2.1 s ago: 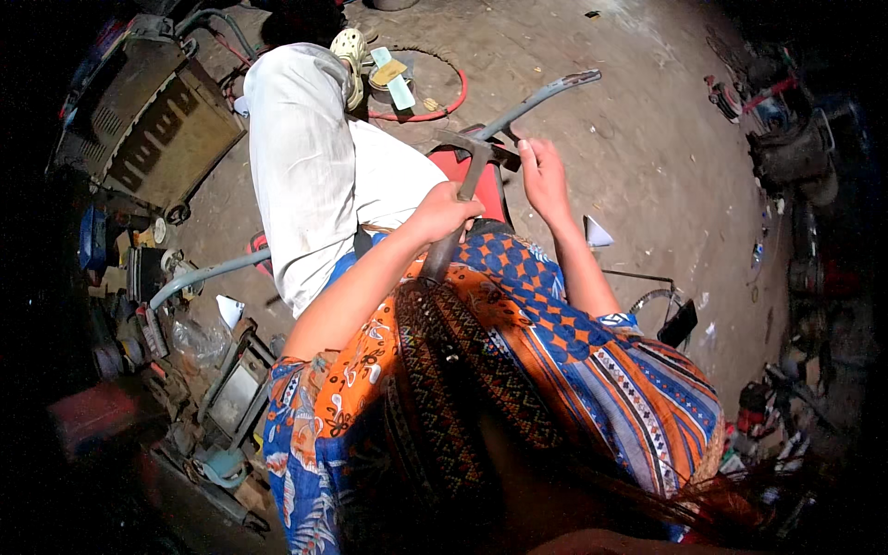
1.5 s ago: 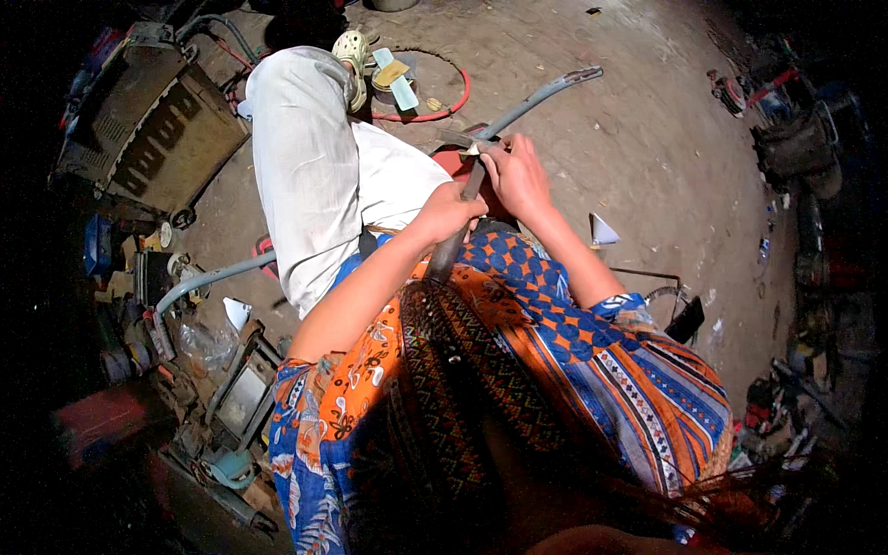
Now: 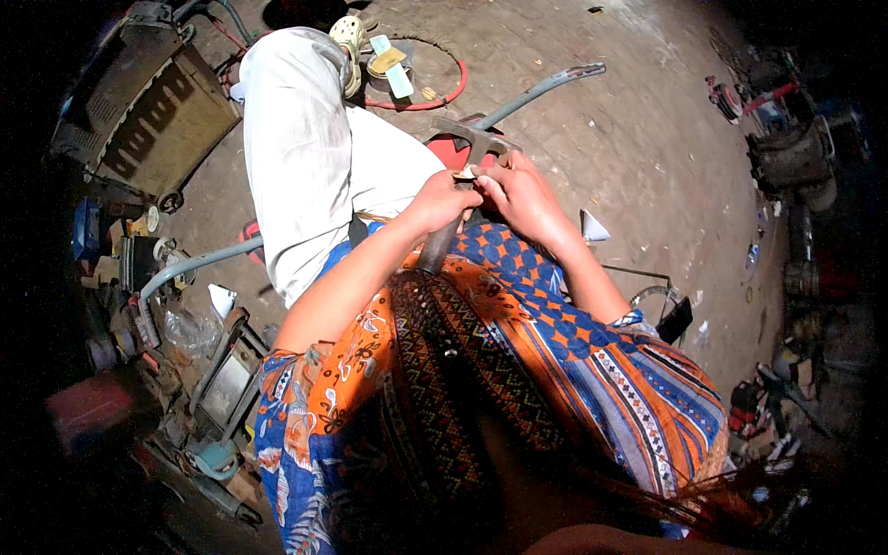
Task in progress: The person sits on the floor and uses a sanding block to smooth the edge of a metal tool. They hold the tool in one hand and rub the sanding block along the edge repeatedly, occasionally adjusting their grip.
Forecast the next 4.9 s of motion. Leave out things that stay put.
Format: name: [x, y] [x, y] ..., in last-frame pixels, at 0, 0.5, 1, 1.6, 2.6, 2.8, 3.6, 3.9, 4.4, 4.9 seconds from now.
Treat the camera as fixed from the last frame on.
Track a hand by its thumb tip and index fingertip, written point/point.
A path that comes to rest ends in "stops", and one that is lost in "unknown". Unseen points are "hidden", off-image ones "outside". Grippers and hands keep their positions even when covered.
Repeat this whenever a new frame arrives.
yellow and white sanding block: [469, 173] [464, 178] [469, 168] [476, 139] [475, 138] [469, 170] [468, 156] [481, 141] stops
right hand: [483, 176]/[482, 172] [481, 183]/[481, 177] [485, 174]/[480, 165] [484, 149]/[488, 147] [485, 149]/[487, 143] [482, 176]/[482, 168] [480, 163]/[480, 157] [487, 151]/[488, 151] [485, 149]/[486, 147] [490, 150]/[488, 143]

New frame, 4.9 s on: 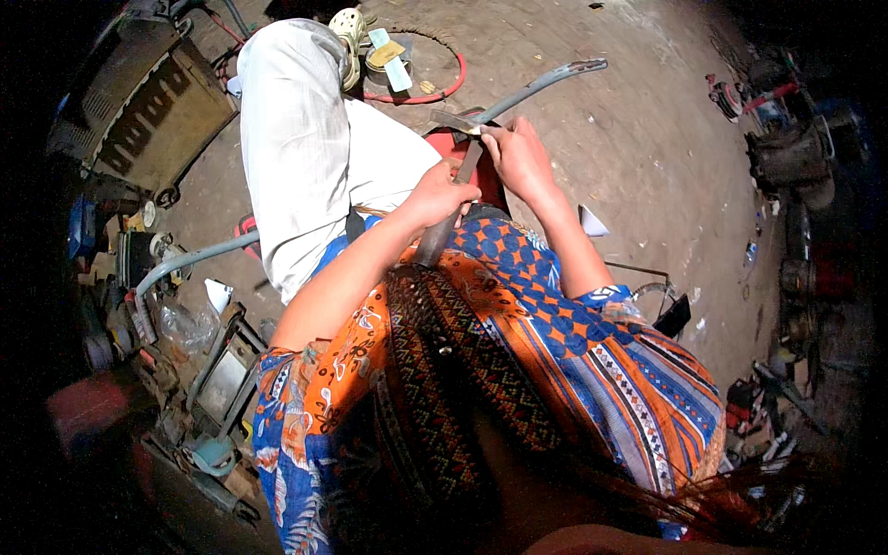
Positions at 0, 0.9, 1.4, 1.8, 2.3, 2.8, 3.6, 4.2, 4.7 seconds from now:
yellow and white sanding block: [477, 130] [476, 129] [480, 130] [480, 128] [480, 130] [515, 142] [530, 133] [485, 130] [480, 140]
left hand: [480, 192]/[473, 175] [477, 192]/[473, 176] [476, 191]/[472, 176] [478, 192]/[474, 182] [479, 192]/[475, 183] [476, 179]/[480, 171] [463, 187]/[460, 150] [460, 183]/[460, 150] [475, 187]/[474, 181]
right hand: [487, 144]/[485, 137] [484, 143]/[485, 136] [489, 140]/[491, 136] [488, 140]/[490, 138] [484, 142]/[489, 141] [511, 142]/[505, 148] [526, 130]/[523, 140] [495, 148]/[492, 122] [494, 157]/[487, 135]

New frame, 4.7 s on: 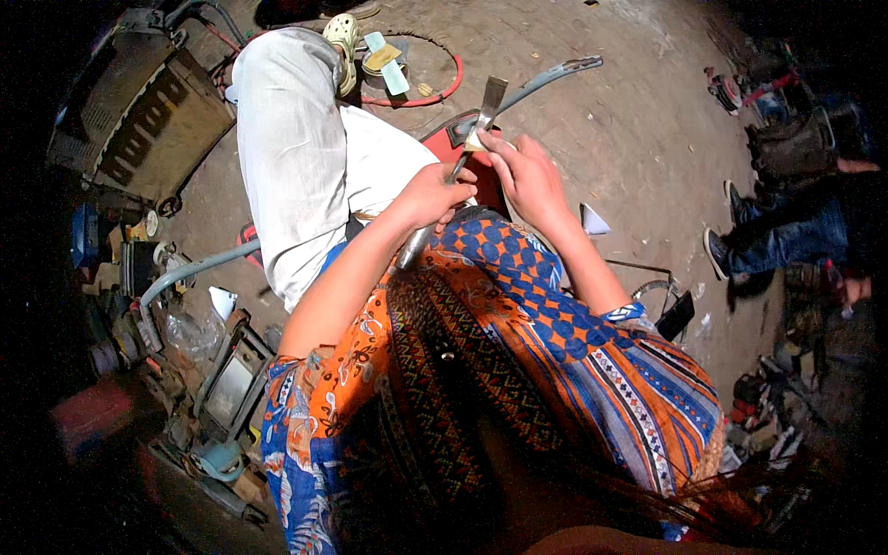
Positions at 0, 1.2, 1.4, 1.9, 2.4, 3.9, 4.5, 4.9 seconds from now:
yellow and white sanding block: [479, 142] [478, 146] [488, 131] [490, 135] [492, 133] [545, 132] [502, 132] [496, 125]
right hand: [493, 158]/[486, 136] [493, 160]/[486, 139] [497, 150]/[492, 126] [495, 157]/[492, 127] [502, 151]/[495, 126] [537, 143]/[542, 114] [506, 144]/[501, 117] [501, 139]/[495, 112]

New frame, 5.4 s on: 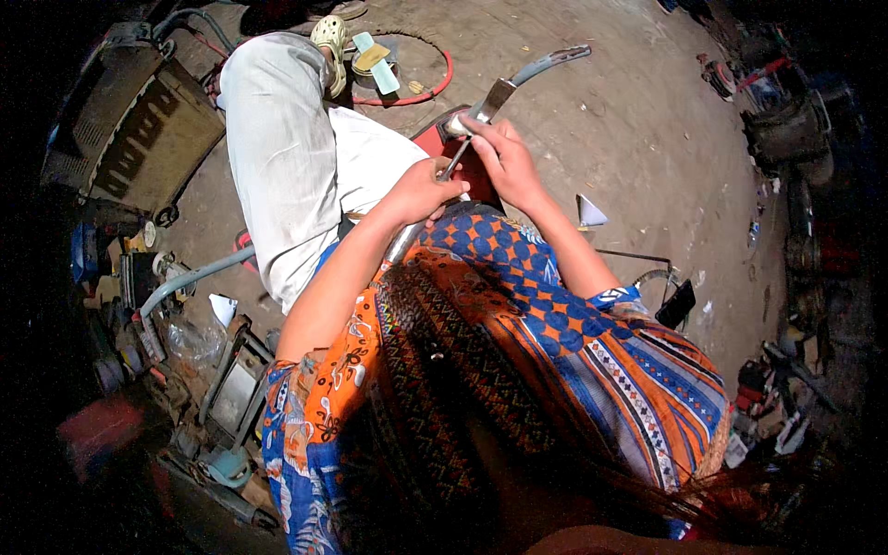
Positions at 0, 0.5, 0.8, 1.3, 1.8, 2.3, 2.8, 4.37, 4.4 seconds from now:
yellow and white sanding block: [462, 126] [446, 162] [465, 136] [476, 127] [469, 113] [468, 118] [470, 121] [461, 112] [466, 113]
left hand: [467, 186]/[463, 182] [469, 185]/[466, 179] [467, 184]/[463, 178] [466, 184]/[462, 174] [466, 182]/[466, 171] [466, 182]/[465, 170] [462, 177]/[460, 169] [453, 174]/[460, 167] [453, 174]/[459, 167]
right hand: [475, 145]/[464, 124] [465, 168]/[449, 146] [479, 152]/[466, 129] [487, 144]/[477, 118] [480, 131]/[476, 106] [480, 134]/[474, 108] [481, 137]/[477, 112] [473, 121]/[464, 100] [474, 121]/[464, 100]

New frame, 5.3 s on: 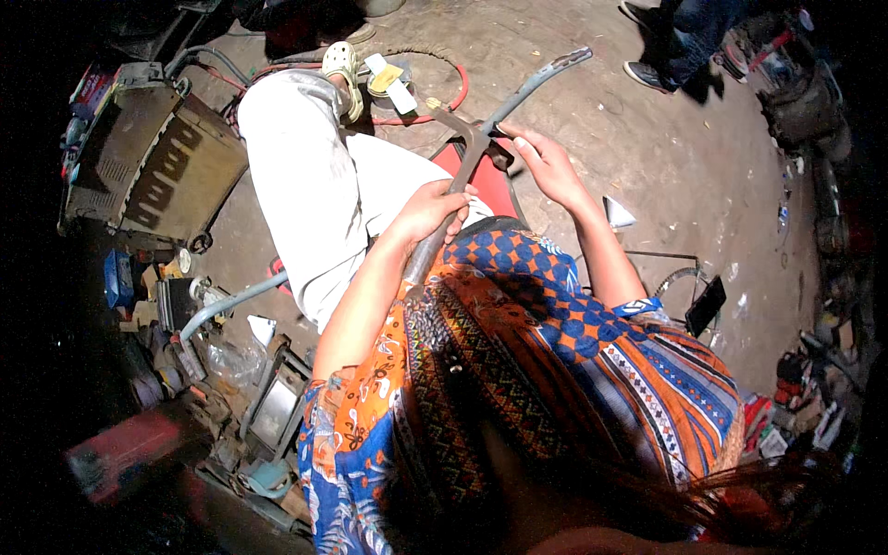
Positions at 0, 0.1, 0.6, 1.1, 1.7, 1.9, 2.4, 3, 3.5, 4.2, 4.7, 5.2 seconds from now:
yellow and white sanding block: [502, 133] [506, 132] [464, 159] [466, 143] [479, 154] [464, 141] [460, 139] [477, 145] [480, 142] [453, 136] stops
right hand: [516, 141]/[502, 127] [516, 141]/[502, 128] [476, 173]/[470, 157] [478, 156]/[479, 146] [489, 164]/[488, 154] [479, 154]/[478, 143] [476, 149]/[475, 141] [492, 154]/[489, 145] [496, 149]/[491, 142] [468, 143]/[469, 138] [470, 146]/[471, 139] [466, 147]/[471, 145]

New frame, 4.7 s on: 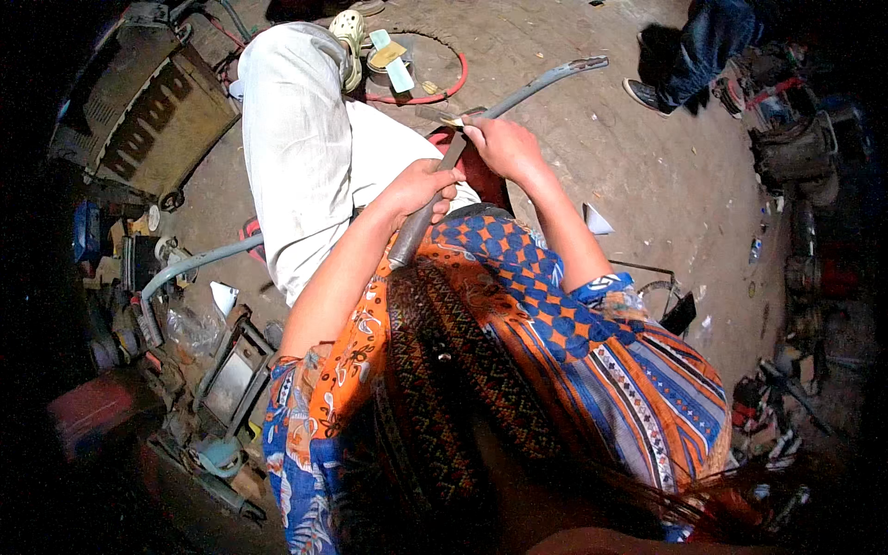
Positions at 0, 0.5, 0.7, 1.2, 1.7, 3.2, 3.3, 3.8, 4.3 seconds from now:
left hand: [461, 172]/[465, 181] [461, 173]/[464, 182] [460, 173]/[464, 181] [460, 173]/[463, 182] [462, 173]/[465, 181] [462, 173]/[465, 181] [462, 173]/[464, 182] [445, 148]/[463, 176] [426, 135]/[454, 175]
right hand: [469, 131]/[469, 125] [464, 131]/[468, 131] [468, 137]/[465, 128] [464, 133]/[461, 124] [478, 140]/[475, 130] [469, 137]/[469, 129] [466, 141]/[465, 131] [468, 148]/[463, 127] [470, 156]/[461, 142]

